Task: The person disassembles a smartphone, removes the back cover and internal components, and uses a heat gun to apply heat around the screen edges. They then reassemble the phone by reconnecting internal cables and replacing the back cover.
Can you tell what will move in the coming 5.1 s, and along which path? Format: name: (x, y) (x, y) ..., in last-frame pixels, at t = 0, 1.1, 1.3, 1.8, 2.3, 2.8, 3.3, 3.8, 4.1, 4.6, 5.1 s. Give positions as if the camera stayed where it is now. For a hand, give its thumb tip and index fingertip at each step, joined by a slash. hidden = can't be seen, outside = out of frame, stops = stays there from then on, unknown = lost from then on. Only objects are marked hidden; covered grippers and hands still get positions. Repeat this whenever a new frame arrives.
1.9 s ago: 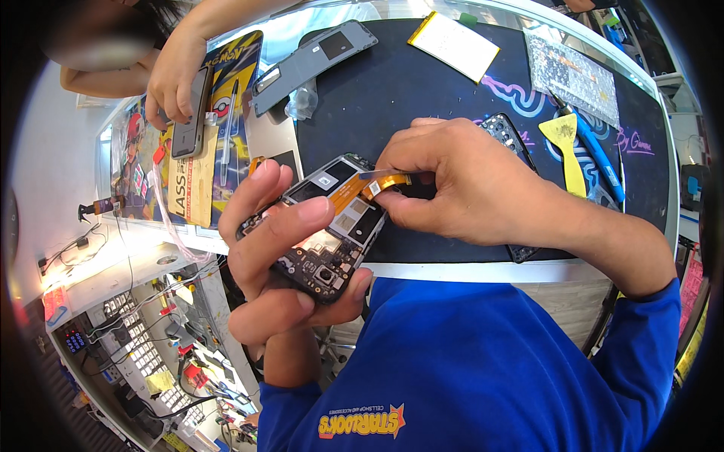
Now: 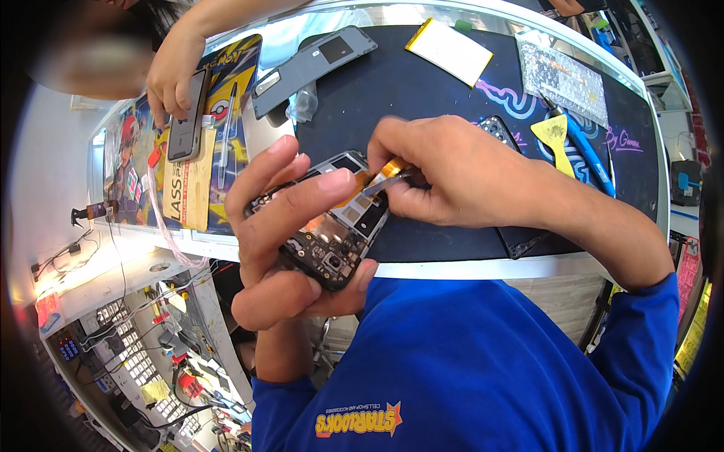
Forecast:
smartphone chassis with silver mid-plate: (322, 223) (354, 196) (346, 190) (355, 183) (379, 174) (376, 161) (358, 152) (348, 178) (346, 178) (357, 172) (357, 181)
thin metal pry tool: (390, 181) (641, 204) (646, 197) (474, 160) (450, 126) (416, 121) (421, 116) (447, 213) (404, 218) (399, 202) (385, 202)
left hand: (384, 247)/(310, 267) (358, 215)/(288, 212) (374, 212)/(322, 213) (399, 201)/(365, 174) (397, 195)/(363, 158) (397, 198)/(353, 152) (397, 186)/(334, 143) (380, 190)/(316, 153) (372, 181)/(282, 138) (377, 169)/(292, 134) (378, 186)/(292, 139)
right hand: (396, 190)/(392, 164) (638, 203)/(636, 196) (636, 188)/(633, 189) (393, 206)/(402, 170) (414, 204)/(424, 160) (411, 199)/(429, 147) (412, 181)/(417, 146) (472, 245)/(449, 220) (424, 242)/(417, 217) (427, 236)/(422, 200) (406, 226)/(402, 235)

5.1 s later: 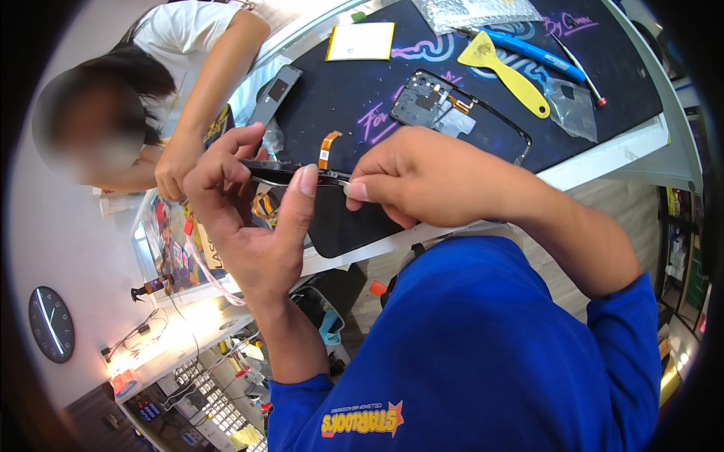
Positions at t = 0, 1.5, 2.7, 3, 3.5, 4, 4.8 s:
smartphone chassis with silver mid-plate: (292, 172) (292, 123) (281, 167) (280, 167) (286, 174) (311, 181) (315, 199)
phone display panel with orange flex cable: (283, 181) (262, 166) (251, 196) (250, 197) (253, 202) (269, 218) (290, 214)
thin metal pry tool: (343, 183) (233, 107) (253, 119) (250, 124) (255, 88) hidden hidden
left hand: (311, 169)/(237, 163) (348, 129)/(237, 110) (316, 210)/(241, 147) (316, 213)/(240, 147) (312, 221)/(251, 148) (330, 241)/(275, 148) (353, 259)/(289, 146)
right hand: (363, 194)/(375, 206) (249, 88)/(260, 72) (321, 197)/(244, 142) (317, 202)/(240, 140) (261, 100)/(267, 94) (315, 130)/(313, 134) (333, 143)/(327, 138)

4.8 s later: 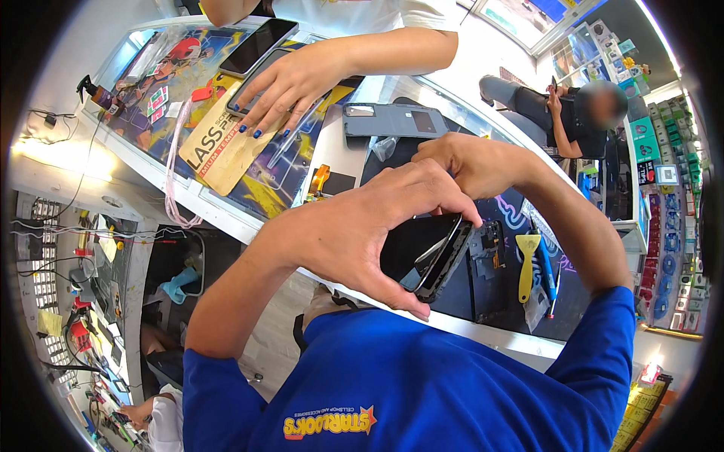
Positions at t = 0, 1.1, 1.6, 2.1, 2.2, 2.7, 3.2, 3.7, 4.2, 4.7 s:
smartphone chassis with silver mid-plate: (447, 260) (453, 200) (512, 234) (562, 266) (566, 270) (617, 338) (597, 396) (602, 330) (567, 289) (535, 295)
phone display panel with orange flex cable: (416, 249) (430, 213) (413, 215) (390, 207) (385, 200) (494, 215) (578, 278) (579, 285) stops
left hand: (417, 312)/(479, 221) (487, 232)/(459, 142) (423, 170)/(414, 104) (254, 137)/(378, 92) (258, 126)/(380, 90) (507, 118)/(528, 142) (602, 258)/(592, 253) (633, 278)/(617, 297) (588, 233)/(601, 236) (540, 244)/(571, 240)
right hand: (432, 209)/(426, 198) (431, 267)/(440, 185) (503, 273)/(499, 191) (591, 305)/(568, 210) (595, 309)/(574, 213) (625, 385)/(647, 306) (597, 423)/(618, 381) (624, 333)/(616, 309) (606, 294)/(593, 279) (551, 332)/(565, 314)

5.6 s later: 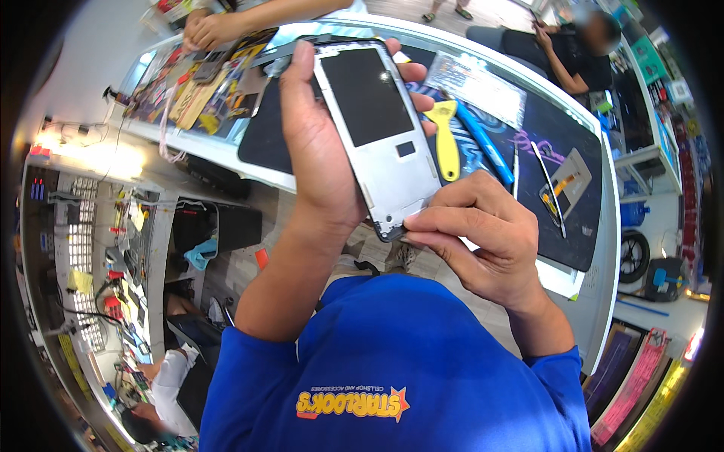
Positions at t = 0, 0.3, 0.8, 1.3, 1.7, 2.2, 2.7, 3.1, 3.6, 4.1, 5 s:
smartphone chassis with silver mid-plate: (377, 138) (255, 182) (139, 297) (144, 308) (131, 280) (125, 287) (145, 291) (174, 293) (218, 303) (220, 277) (251, 258)
yellow and black rotary tool: hidden hidden (140, 213) (140, 213) (145, 205) (130, 238) (140, 286) (199, 308) (295, 322) (289, 331) (315, 320)
left hand: (288, 51)/(396, 50) (178, 137)/(256, 103) (120, 305)/(122, 278) (133, 321)/(135, 296) (121, 295)/(126, 270) (113, 300)/(116, 275) (125, 290)/(132, 266) (145, 288)/(159, 263) (177, 290)/(202, 265) (181, 259)/(212, 238) (212, 242)/(258, 224)
right hand: (419, 242)/(419, 226) (319, 264)/(302, 255) (158, 312)/(145, 315) (171, 226)/(176, 224) (155, 208)/(153, 196) (141, 235)/(142, 233) (162, 301)/(163, 262) (222, 291)/(218, 295) (315, 301)/(297, 300) (327, 352)/(307, 289) (318, 328)/(329, 325)

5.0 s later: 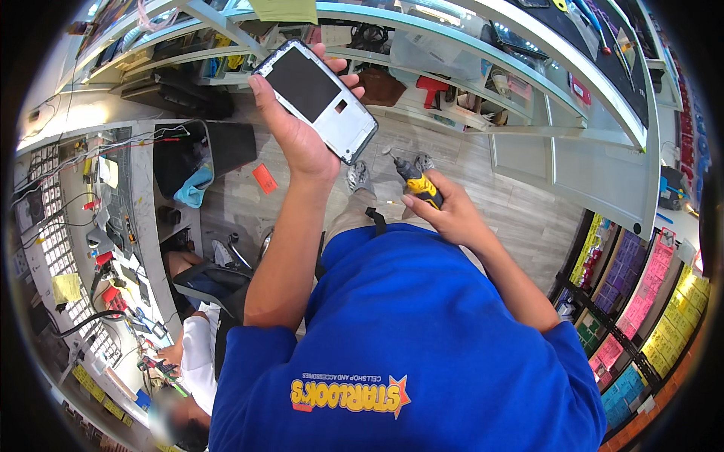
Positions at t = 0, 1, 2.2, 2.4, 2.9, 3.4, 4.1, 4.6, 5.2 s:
smartphone chassis with silver mid-plate: (315, 101) (481, 82) (445, 55) (444, 54) (438, 51) (435, 45) (449, 34) (446, 33) (419, 42)
yellow and black rotary tool: (419, 184) (501, 155) (483, 160) (479, 165) (483, 160) (486, 149) (484, 162) (482, 164) (491, 147)
left hand: (244, 85)/(321, 51) (438, 53)/(471, 31) (379, 34)/(437, 5) (365, 44)/(436, 4) (348, 42)/outside (337, 31)/outside (330, 30)/outside (315, 54)/outside (292, 33)/outside
right hand: (408, 203)/(417, 198) (487, 171)/(487, 168) (469, 173)/(472, 168) (466, 177)/(470, 170) (465, 176)/(471, 168) (467, 168)/(473, 164) (465, 181)/(467, 169) (461, 183)/(465, 172) (472, 156)/(481, 152)

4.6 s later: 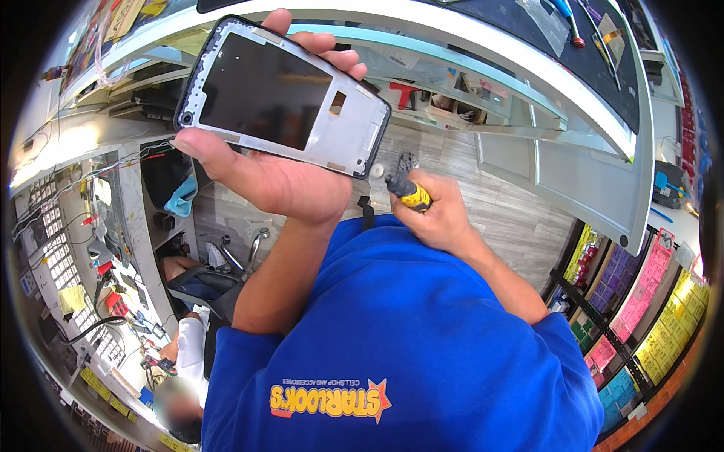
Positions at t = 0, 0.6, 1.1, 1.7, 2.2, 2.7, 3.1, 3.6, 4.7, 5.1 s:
smartphone chassis with silver mid-plate: (283, 97) (275, 104) (277, 101) (299, 109) (319, 128) (313, 126) (306, 126) (302, 128) (324, 139) (326, 141)
yellow and black rotary tool: (409, 192) (419, 173) (419, 166) (436, 151) (435, 150) (436, 150) (437, 150) (434, 147) (438, 124) (440, 121)
left hand: (163, 176)/(277, 14) (161, 140)/(268, 21) (164, 128)/(274, 17) (206, 77)/(312, 25) (246, 49)/(344, 46) (239, 45)/(345, 39) (227, 48)/(337, 35) (225, 49)/(333, 36) (257, 54)/(357, 61) (260, 56)/(356, 62)
right hand: (393, 209)/(398, 197) (404, 182)/(416, 175) (407, 175)/(418, 166) (422, 164)/(434, 155) (427, 164)/(439, 147) (427, 164)/(441, 146) (427, 160)/(437, 144) (424, 155)/(435, 138) (428, 140)/(438, 122) (428, 137)/(437, 119)

